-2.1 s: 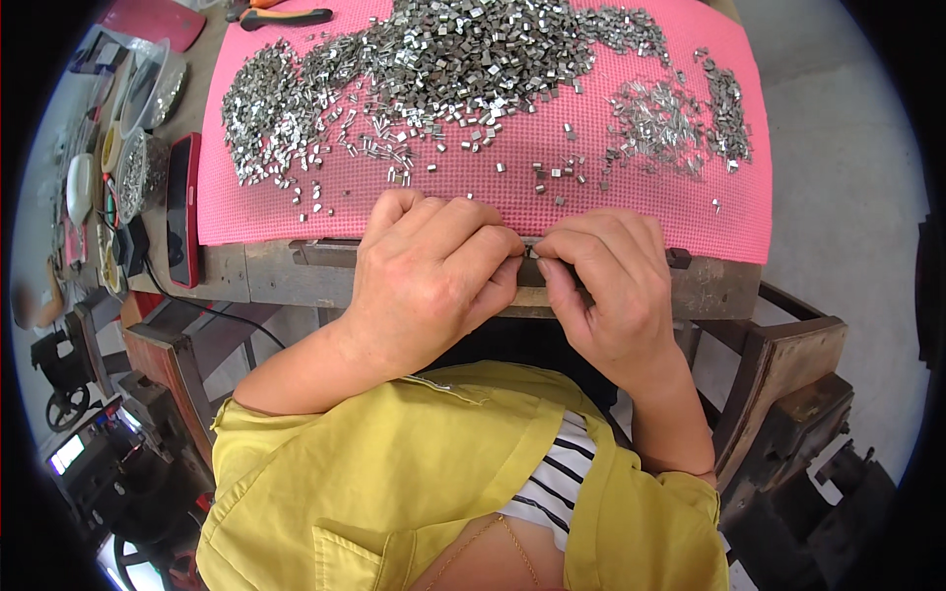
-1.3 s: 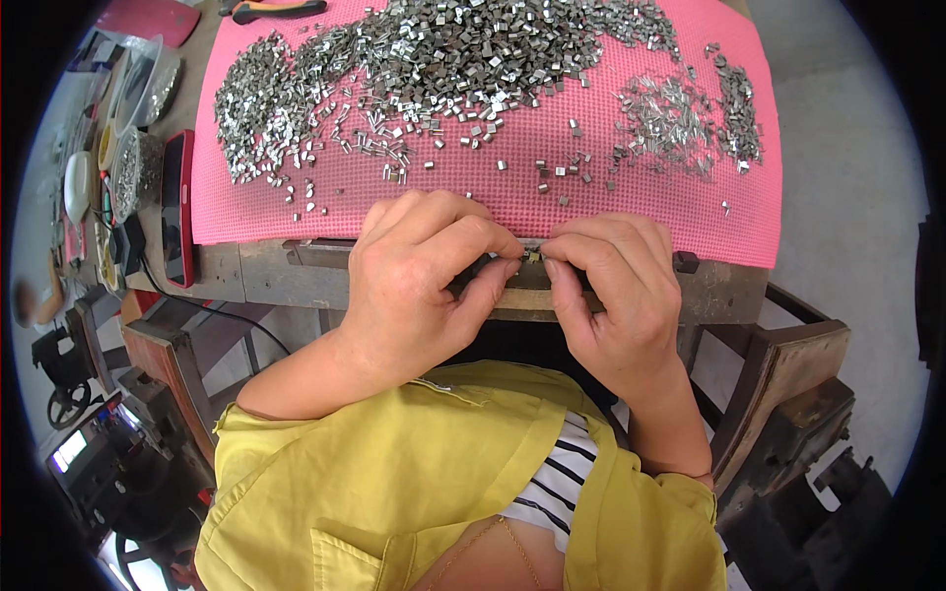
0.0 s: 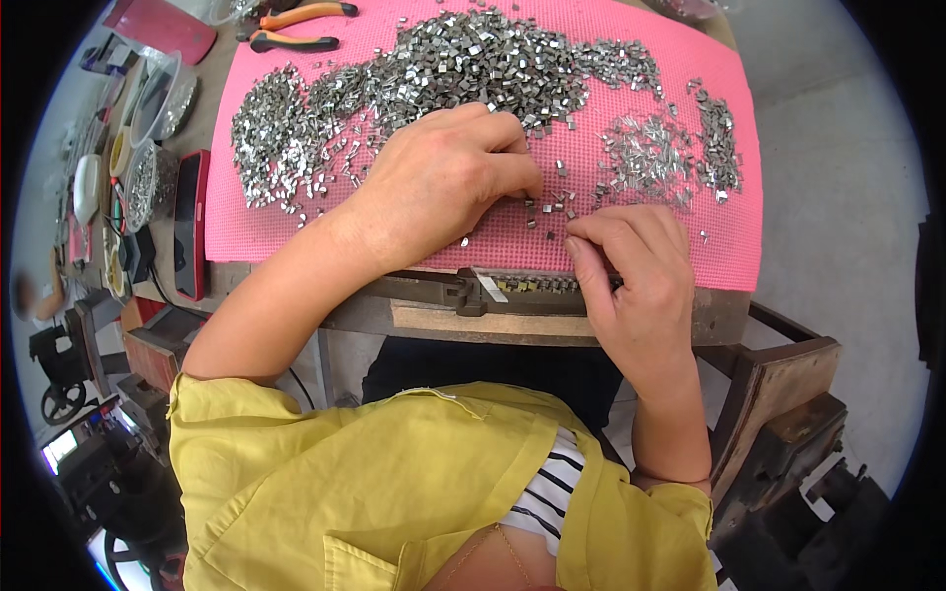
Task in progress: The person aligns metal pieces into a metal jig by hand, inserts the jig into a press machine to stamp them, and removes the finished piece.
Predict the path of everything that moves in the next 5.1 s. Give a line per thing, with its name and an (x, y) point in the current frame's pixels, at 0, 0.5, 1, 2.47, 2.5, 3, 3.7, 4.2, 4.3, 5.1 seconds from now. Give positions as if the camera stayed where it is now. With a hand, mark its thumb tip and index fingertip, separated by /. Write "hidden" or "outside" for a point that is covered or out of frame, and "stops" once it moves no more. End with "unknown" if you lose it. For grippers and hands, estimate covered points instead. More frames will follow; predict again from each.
left hand: (508, 187)/(521, 182) (510, 200)/(524, 191) (482, 209)/(484, 195) (520, 292)/(538, 276) (520, 294)/(538, 275) (515, 254)/(507, 223) (486, 207)/(489, 201) (486, 207)/(495, 193) (485, 207)/(492, 194) (535, 287)/(554, 279)
right hand: (574, 243)/(579, 231) (577, 243)/(582, 232) (555, 244)/(557, 234) (570, 302)/(572, 277) (570, 302)/(572, 277) (578, 261)/(580, 236) (549, 203)/(545, 189) (556, 206)/(547, 191) (579, 209)/(574, 195) (585, 298)/(588, 277)

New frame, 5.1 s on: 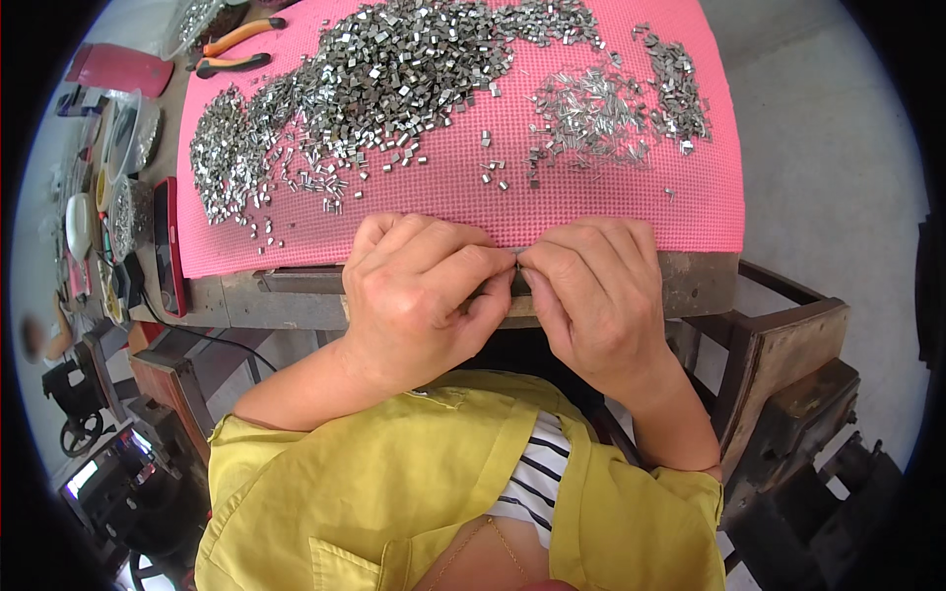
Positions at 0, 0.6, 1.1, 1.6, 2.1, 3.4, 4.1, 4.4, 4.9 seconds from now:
long hinged dark metal jig: (519, 276) (519, 276) (519, 276) (519, 276) (519, 276) (519, 276) (519, 276) (519, 276) (463, 265)
left hand: (485, 267)/(499, 257) (490, 270)/(502, 252) (442, 208)/(443, 184) (476, 190)/(466, 175) (438, 177)/(440, 148) (493, 247)/(496, 234) (521, 273)/(533, 255) (515, 277)/(539, 239) (284, 290)/(269, 255)
right hand: (540, 275)/(534, 252) (549, 270)/(542, 249) (627, 243)/(630, 222) (575, 219)/(572, 201) (516, 189)/(509, 179) (582, 266)/(580, 248) (582, 277)/(581, 256) (576, 275)/(576, 255) (581, 280)/(598, 237)

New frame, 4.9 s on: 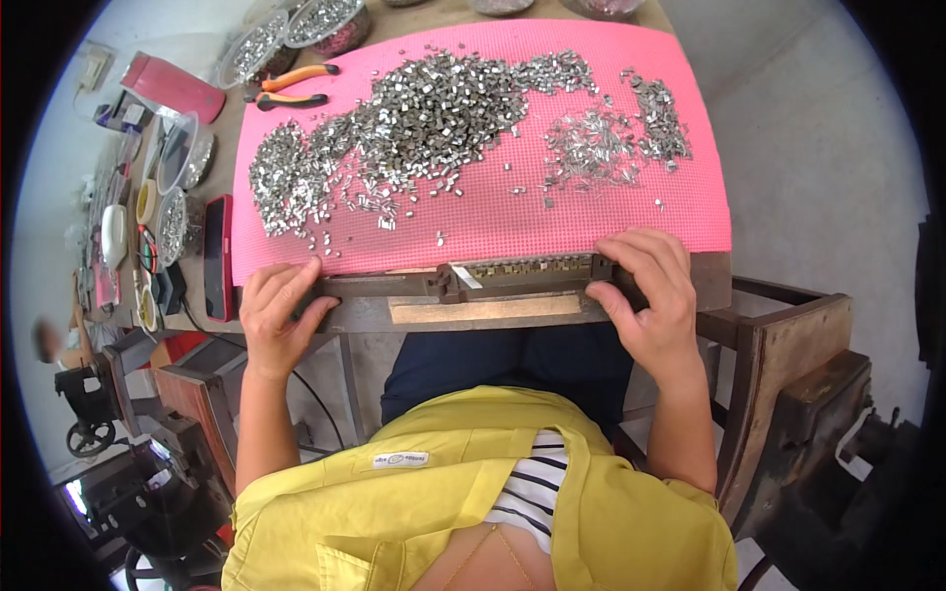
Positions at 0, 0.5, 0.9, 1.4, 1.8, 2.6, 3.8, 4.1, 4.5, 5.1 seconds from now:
long hinged dark metal jig: (495, 279) (541, 286) (560, 273) (540, 283) (541, 275) stops
small silver metal piece: (658, 202) (658, 202) (658, 202) (658, 202) (656, 203) (620, 251) (569, 268) hidden hidden hidden
left hand: (332, 302)/(325, 265) (485, 368)/(470, 392) (539, 282)/(563, 223) (536, 296)/(560, 263) (499, 204)/(490, 180) (499, 216)/(495, 210) (523, 281)/(531, 273) (520, 285)/(533, 276) (520, 217)/(514, 195) (502, 232)/(504, 224)
right hand: (595, 287)/(606, 247) (589, 282)/(619, 243) (595, 296)/(637, 239) (586, 317)/(593, 297) (662, 212)/(664, 193) (627, 257)/(632, 240) (585, 289)/(575, 265) (585, 287)/(574, 263) (576, 252)/(572, 230) (597, 197)/(595, 191)

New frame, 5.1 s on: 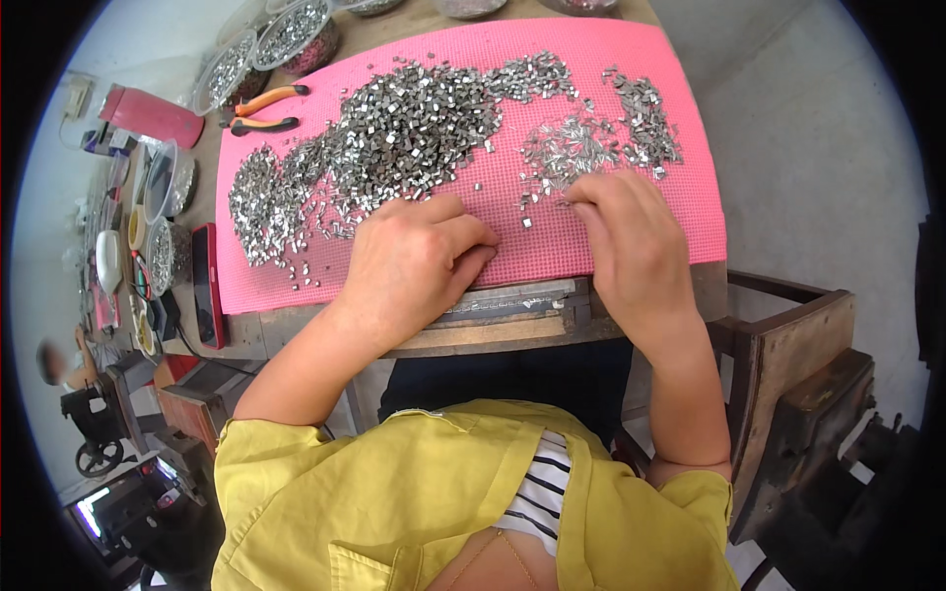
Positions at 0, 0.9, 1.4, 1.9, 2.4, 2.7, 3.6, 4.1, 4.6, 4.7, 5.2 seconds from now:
left hand: (479, 252)/(480, 244) (511, 301)/(515, 290) (513, 305)/(516, 298) (516, 306)/(530, 294) (504, 312)/(522, 285) (427, 297)/(427, 266) (340, 232)/(341, 225) (348, 251)/(337, 236) (365, 280)/(360, 265) (361, 279)/(358, 266) (425, 313)/(426, 302)
right hand: (576, 212)/(574, 207) (557, 299)/(557, 292) (555, 307)/(548, 290) (583, 303)/(573, 280) (586, 309)/(578, 287) (573, 300)/(565, 277) (377, 227)/(374, 226) (470, 253)/(453, 239) (520, 295)/(500, 284) (520, 302)/(501, 292) (500, 309)/(487, 301)

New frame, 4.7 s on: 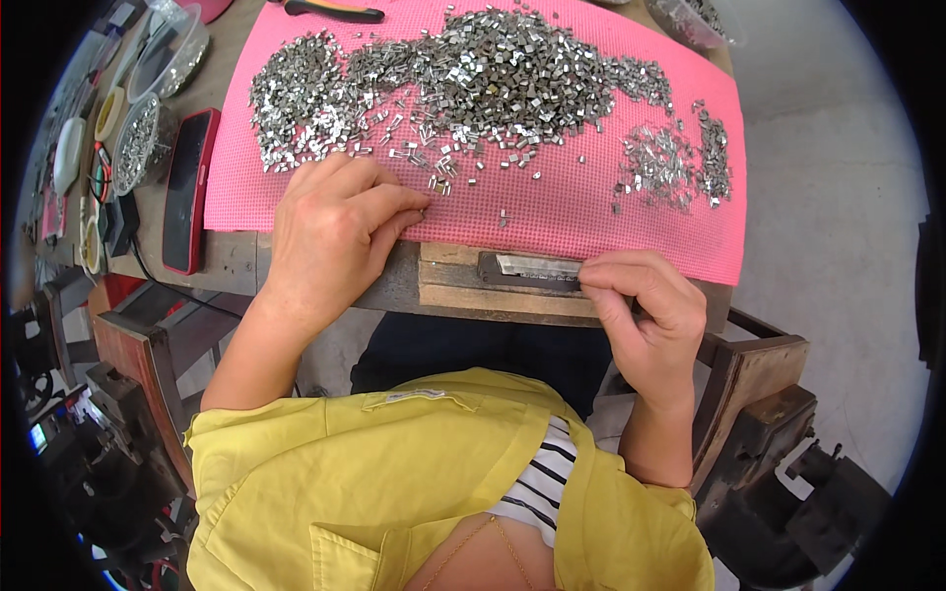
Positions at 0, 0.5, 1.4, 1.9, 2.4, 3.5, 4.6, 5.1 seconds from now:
left hand: (406, 217)/(411, 200) (494, 272)/(505, 260) (504, 274)/(517, 257) (388, 161)/(387, 142) (394, 175)/(387, 164) (482, 255)/(491, 242) (516, 288)/(535, 271) (373, 143)/(386, 125)
right hand: (592, 282)/(586, 269) (569, 284)/(567, 274) (546, 284)/(549, 274) (548, 262)/(536, 242) (494, 203)/(497, 205) (570, 289)/(571, 272) (570, 286)/(571, 248) (523, 216)/(511, 197)

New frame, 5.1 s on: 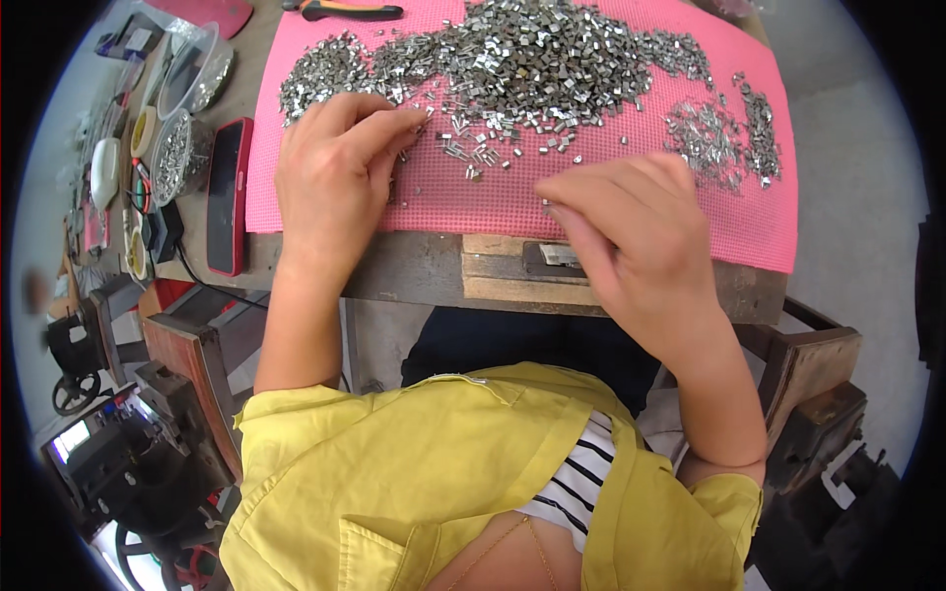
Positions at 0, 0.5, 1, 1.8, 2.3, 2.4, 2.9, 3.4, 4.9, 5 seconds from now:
left hand: (410, 136)/(421, 118) (399, 138)/(421, 125) (461, 200)/(458, 188) (570, 266)/(584, 256) (569, 269)/(592, 262) (568, 272)/(594, 261) (428, 156)/(436, 136) (437, 169)/(437, 159) (600, 265)/(611, 257) (599, 265)/(612, 259)
right hand: (567, 203)/(553, 183) (500, 163)/(502, 159) (510, 159)/(519, 150) (637, 277)/(647, 267) (622, 278)/(633, 265) (623, 284)/(632, 267) (598, 246)/(595, 220) (496, 154)/(507, 157) (637, 277)/(645, 265) (637, 279)/(646, 266)

